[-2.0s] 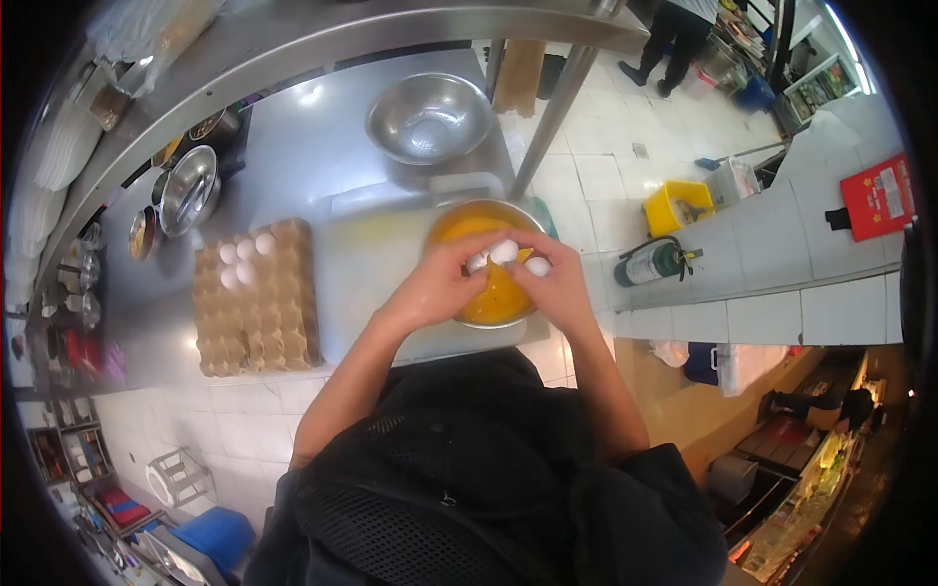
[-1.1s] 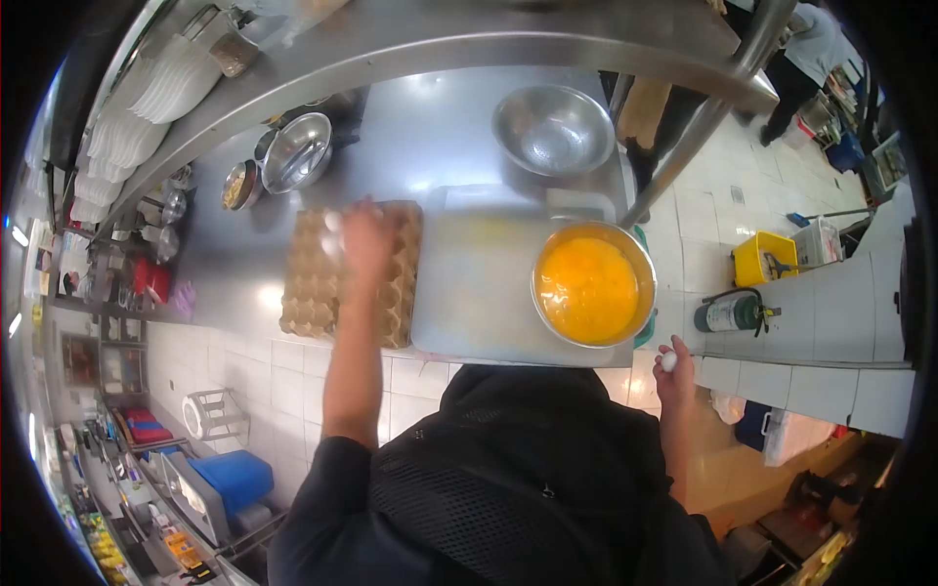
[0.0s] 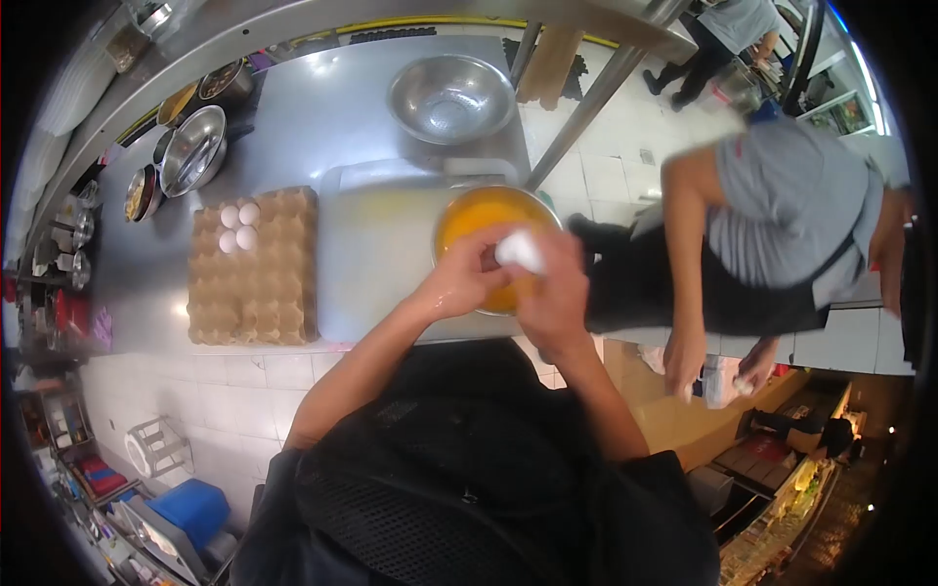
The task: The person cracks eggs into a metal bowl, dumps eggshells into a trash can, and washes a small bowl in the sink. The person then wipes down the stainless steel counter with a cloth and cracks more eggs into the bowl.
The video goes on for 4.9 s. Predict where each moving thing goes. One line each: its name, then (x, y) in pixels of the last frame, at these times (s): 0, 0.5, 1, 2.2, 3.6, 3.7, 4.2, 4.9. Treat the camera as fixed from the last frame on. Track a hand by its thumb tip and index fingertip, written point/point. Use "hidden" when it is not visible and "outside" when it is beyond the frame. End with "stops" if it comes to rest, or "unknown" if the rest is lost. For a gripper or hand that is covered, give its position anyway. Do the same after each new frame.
white egg: (528, 255) (539, 260) (535, 257) (545, 254) (554, 252) (554, 252) (587, 237) (585, 235)
white egg: (509, 251) (499, 236) (502, 237) (516, 233) (523, 214) (523, 214) (562, 209) (571, 203)
left hand: (514, 268)/(524, 225) (497, 249)/(508, 221) (497, 248)/(506, 222) (494, 225)/(503, 212) (507, 212)/(515, 196) (507, 214)/(514, 198) (526, 216)/(534, 189) (525, 215)/(536, 193)
right hand: (532, 264)/(554, 230) (518, 245)/(526, 233) (509, 250)/(514, 230) (519, 245)/(521, 224) (536, 245)/(524, 228) (535, 242)/(530, 223) (565, 220)/(572, 198) (563, 224)/(569, 204)

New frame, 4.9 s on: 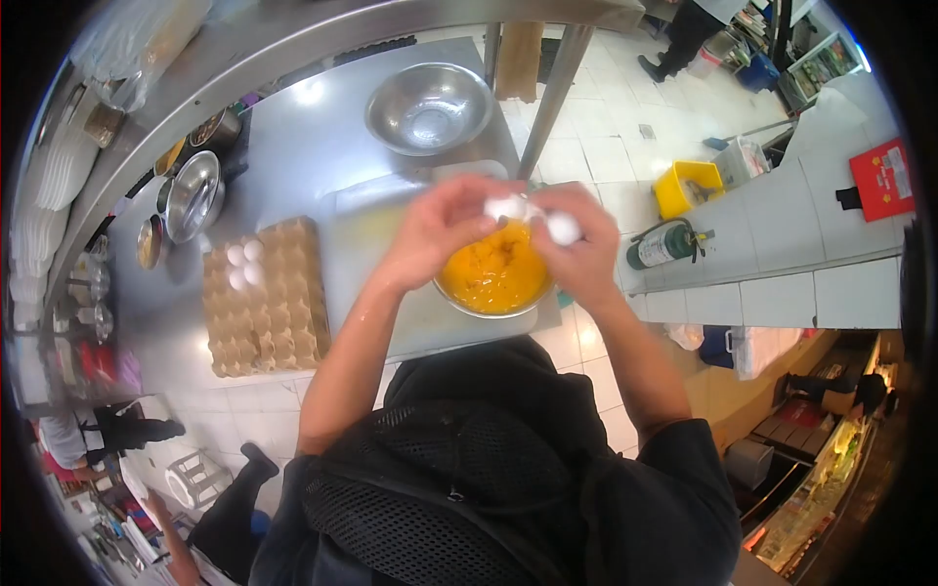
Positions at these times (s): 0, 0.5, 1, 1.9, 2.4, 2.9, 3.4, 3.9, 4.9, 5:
white egg: (563, 229) (616, 223) (595, 259) (597, 247) (552, 232) (599, 270) (533, 262) (536, 247) (593, 210) (624, 204)
white egg: (510, 208) (594, 201) hidden hidden hidden hidden hidden hidden hidden hidden
white egg: (254, 251) (254, 251) (254, 251) (254, 251) (247, 244) (502, 250) (486, 243) (493, 241) (592, 243) (623, 234)
left hand: (497, 218)/(507, 195) (585, 175)/(577, 170) (585, 190)/(576, 163) (339, 188)/(337, 175) (254, 240)/(231, 236) (506, 266)/(507, 225) (486, 251)/(491, 220) (482, 250)/(502, 221) (369, 210)/(345, 182) (285, 234)/(262, 221)
right hand: (540, 221)/(540, 201) (603, 215)/(610, 197) (596, 237)/(598, 228) (580, 244)/(598, 216) (540, 229)/(558, 207) (562, 265)/(600, 228) (532, 231)/(529, 214) (511, 243)/(510, 222) (574, 221)/(597, 194) (597, 215)/(624, 193)

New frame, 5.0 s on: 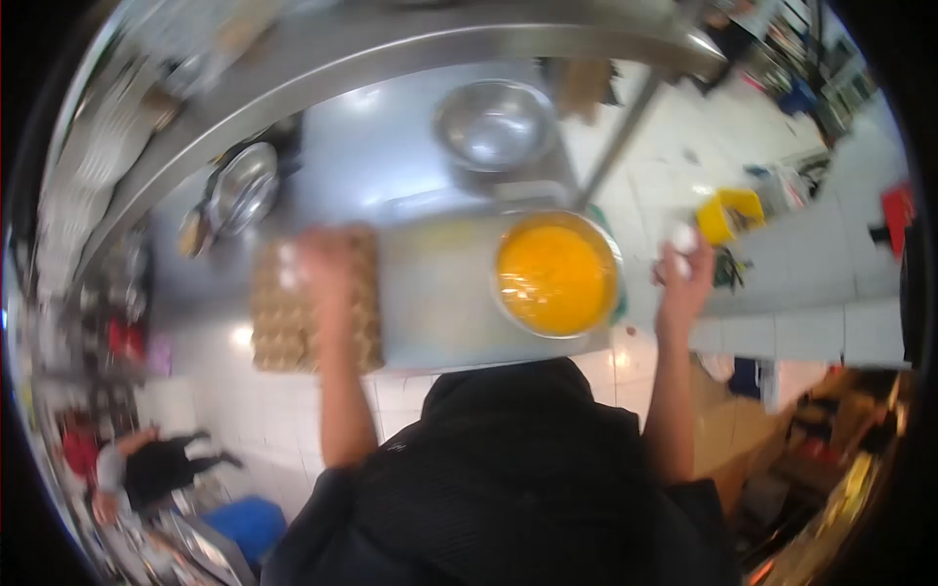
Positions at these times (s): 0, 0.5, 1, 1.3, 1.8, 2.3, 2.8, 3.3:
white egg: (683, 237) (666, 278) (616, 272) (614, 256) (595, 280) (594, 287) (657, 248) (662, 258)
white egg: (305, 269) (294, 254) (570, 271) (556, 271) (563, 269) (573, 255) hidden hidden
white egg: (287, 253) (287, 253) (287, 253) (287, 253) (287, 253) (287, 253) (289, 251) (315, 236)
left hand: (349, 237)/(325, 221) (311, 257)/(290, 249) (575, 288)/(576, 245) (567, 287)/(568, 250) (556, 277)/(567, 248) (571, 272)/(584, 232) (313, 243)/(290, 232) (337, 241)/(332, 230)
right hand: (659, 246)/(683, 226) (664, 265)/(667, 259) (613, 275)/(641, 240) (607, 257)/(615, 235) (575, 275)/(580, 255) (575, 278)/(586, 240) (641, 258)/(668, 240) (651, 260)/(664, 234)

